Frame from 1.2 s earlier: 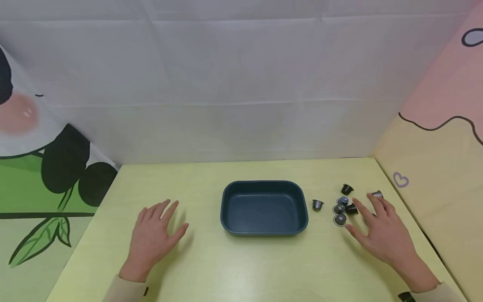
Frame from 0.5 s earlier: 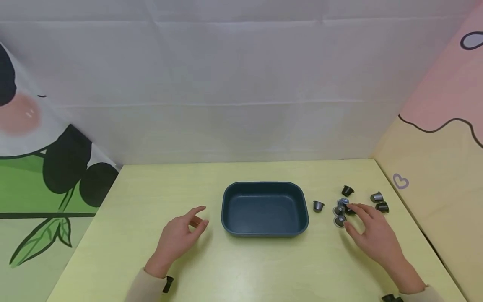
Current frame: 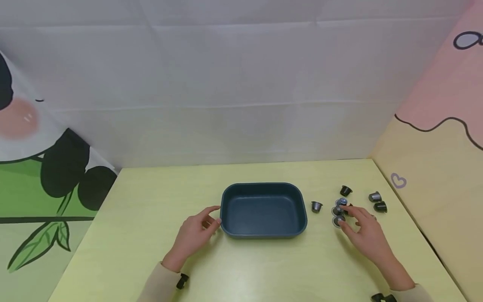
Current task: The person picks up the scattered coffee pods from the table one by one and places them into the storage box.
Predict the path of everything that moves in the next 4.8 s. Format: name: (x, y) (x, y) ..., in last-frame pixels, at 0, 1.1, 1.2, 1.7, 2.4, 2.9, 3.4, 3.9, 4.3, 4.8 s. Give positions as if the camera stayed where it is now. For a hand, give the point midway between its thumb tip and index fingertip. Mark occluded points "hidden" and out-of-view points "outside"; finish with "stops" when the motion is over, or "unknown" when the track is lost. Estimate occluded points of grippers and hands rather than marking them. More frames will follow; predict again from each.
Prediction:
silver-gray coffee pod: (338, 221) (338, 221) (338, 221) (338, 221) (336, 223) (337, 223) (338, 217) (332, 207) (320, 198) (297, 191)
right hand: (332, 214) (331, 212) (330, 213) (329, 218) (328, 220) (329, 219) (330, 212) (324, 204) (312, 195) (290, 187)

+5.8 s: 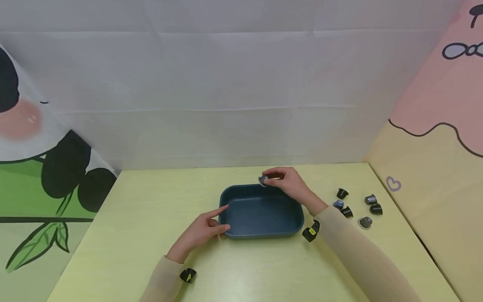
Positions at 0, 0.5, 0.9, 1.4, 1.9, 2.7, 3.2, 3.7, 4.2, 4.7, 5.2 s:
silver-gray coffee pod: (263, 180) (250, 177) (247, 180) (243, 187) (241, 194) (236, 203) stops
right hand: (257, 177) (243, 176) (240, 179) (236, 186) (234, 191) (234, 193) (234, 189) (243, 179) (271, 177) (302, 185) (308, 198)

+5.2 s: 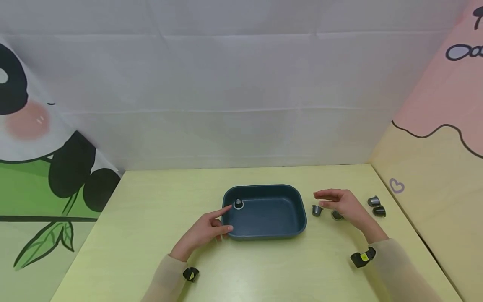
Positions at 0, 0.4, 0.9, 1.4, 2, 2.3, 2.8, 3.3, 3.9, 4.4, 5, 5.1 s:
silver-gray coffee pod: (317, 211) (317, 211) (317, 211) (315, 213) (315, 212) (316, 211) (320, 207) (316, 204) (306, 196) (297, 190) (287, 182) (285, 181)
right hand: (310, 199) (311, 203) (308, 208) (306, 213) (307, 212) (307, 211) (311, 209) (308, 205) (299, 197) (290, 192) (279, 183) (278, 181)

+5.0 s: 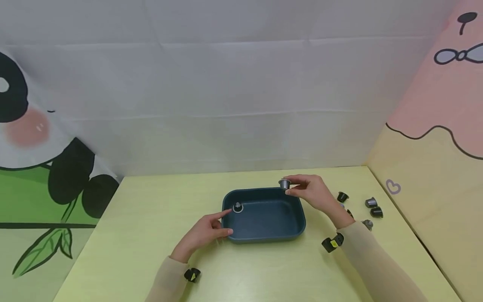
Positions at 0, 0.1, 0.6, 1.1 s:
silver-gray coffee pod: (285, 184) (283, 183) (273, 179) (266, 173)
right hand: (277, 185) (276, 184) (267, 179) (260, 173)

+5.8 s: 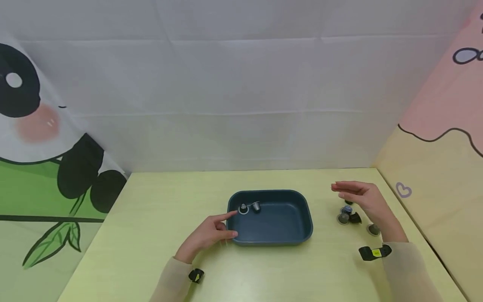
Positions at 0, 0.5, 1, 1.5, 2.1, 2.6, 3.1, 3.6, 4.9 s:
silver-gray coffee pod: (374, 229) (374, 229) (374, 229) (374, 229) (375, 229) (375, 230) (373, 229) (371, 224) (327, 218)
right hand: (329, 188) (353, 205) (361, 216) (366, 220) (365, 228) (364, 228) (364, 227) (361, 220) (319, 217)

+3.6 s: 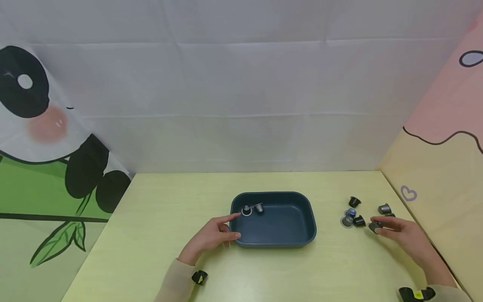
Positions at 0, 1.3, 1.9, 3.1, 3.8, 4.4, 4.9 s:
silver-gray coffee pod: (375, 226) (331, 220) (311, 209) (277, 184) (269, 180) (260, 196) (258, 205)
right hand: (365, 222) (322, 219) (302, 208) (270, 183) (262, 178) (252, 194) (251, 203)

